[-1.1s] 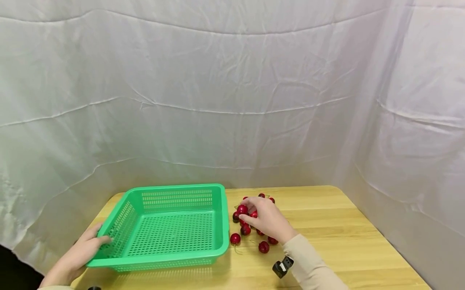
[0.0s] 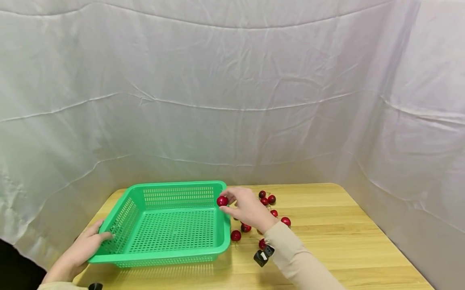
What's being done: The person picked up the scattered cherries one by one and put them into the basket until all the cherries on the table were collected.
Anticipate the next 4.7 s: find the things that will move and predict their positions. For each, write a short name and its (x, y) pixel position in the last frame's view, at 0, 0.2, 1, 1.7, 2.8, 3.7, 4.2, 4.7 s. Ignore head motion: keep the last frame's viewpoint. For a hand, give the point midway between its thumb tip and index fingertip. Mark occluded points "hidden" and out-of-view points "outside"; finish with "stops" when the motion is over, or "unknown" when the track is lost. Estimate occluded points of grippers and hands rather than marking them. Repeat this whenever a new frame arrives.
red cherry: (222, 201) (218, 204) (206, 215) (203, 235) (211, 244) stops
right hand: (221, 203) (216, 206) (206, 217) (201, 224) (218, 213) (270, 206) (287, 223) (289, 230)

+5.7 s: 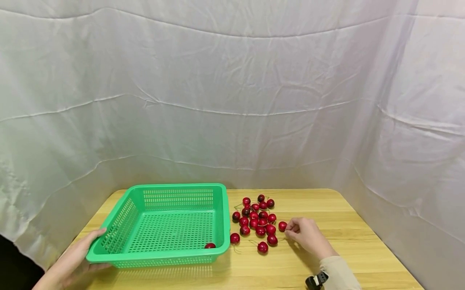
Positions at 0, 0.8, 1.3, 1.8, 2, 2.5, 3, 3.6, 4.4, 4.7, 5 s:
red cherry: (283, 226) (273, 219) (259, 208) (235, 206) (226, 206) (211, 215) (202, 225) (203, 229) (208, 235) (205, 238) (205, 238)
right hand: (287, 233) (284, 220) (270, 207) (246, 204) (238, 204) (221, 210) (211, 219) (209, 221) (210, 220) (212, 219) (219, 217)

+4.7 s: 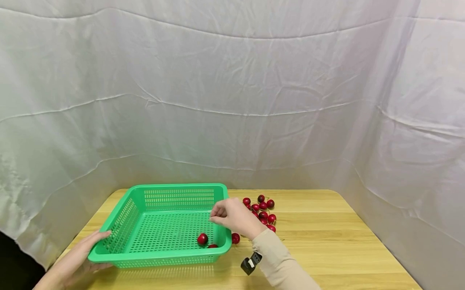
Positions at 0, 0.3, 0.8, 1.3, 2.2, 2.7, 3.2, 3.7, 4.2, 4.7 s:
red cherry: (235, 238) (235, 238) (235, 238) (235, 238) (235, 238) (235, 238) (235, 237) (236, 236) (238, 233) (239, 219)
right hand: (212, 220) (219, 217) (232, 220) (239, 239) (239, 254) (238, 253) (239, 251) (242, 244) (245, 236) (246, 221)

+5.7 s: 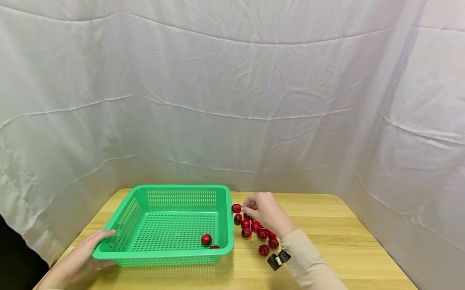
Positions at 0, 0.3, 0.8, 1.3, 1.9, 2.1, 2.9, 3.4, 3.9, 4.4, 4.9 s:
red cherry: (236, 209) (228, 209) (213, 212) (208, 218) (202, 224) (202, 224) (199, 231) (201, 234) hidden hidden hidden
right hand: (243, 210) (235, 211) (220, 214) (215, 218) (209, 221) (208, 222) (203, 225) (202, 228) (205, 226) (234, 216) (261, 223)

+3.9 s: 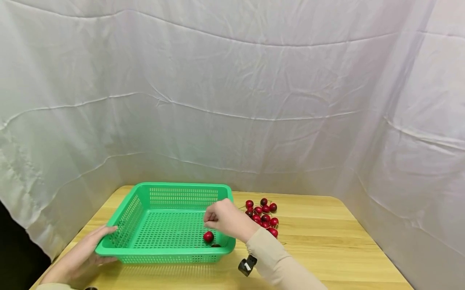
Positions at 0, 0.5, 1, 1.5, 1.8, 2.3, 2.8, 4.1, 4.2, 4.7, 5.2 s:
red cherry: (264, 250) (264, 250) (264, 250) (264, 250) (264, 250) (264, 250) (263, 251) (262, 242) (262, 240) (257, 227) (248, 215)
right hand: (206, 225) (235, 216) (262, 223) (258, 236) (255, 239) (253, 243) (252, 244) (254, 229) (254, 226) (252, 216) (246, 206)

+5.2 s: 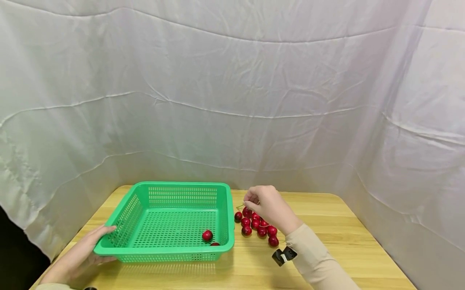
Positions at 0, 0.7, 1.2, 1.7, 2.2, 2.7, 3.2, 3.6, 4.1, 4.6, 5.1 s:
red cherry: (248, 213) (227, 210) (218, 221) (217, 231) (211, 233) stops
right hand: (246, 204) (231, 203) (222, 211) (220, 217) (221, 217) (232, 213) (245, 213) (256, 215) (266, 222) (268, 225) (268, 226)

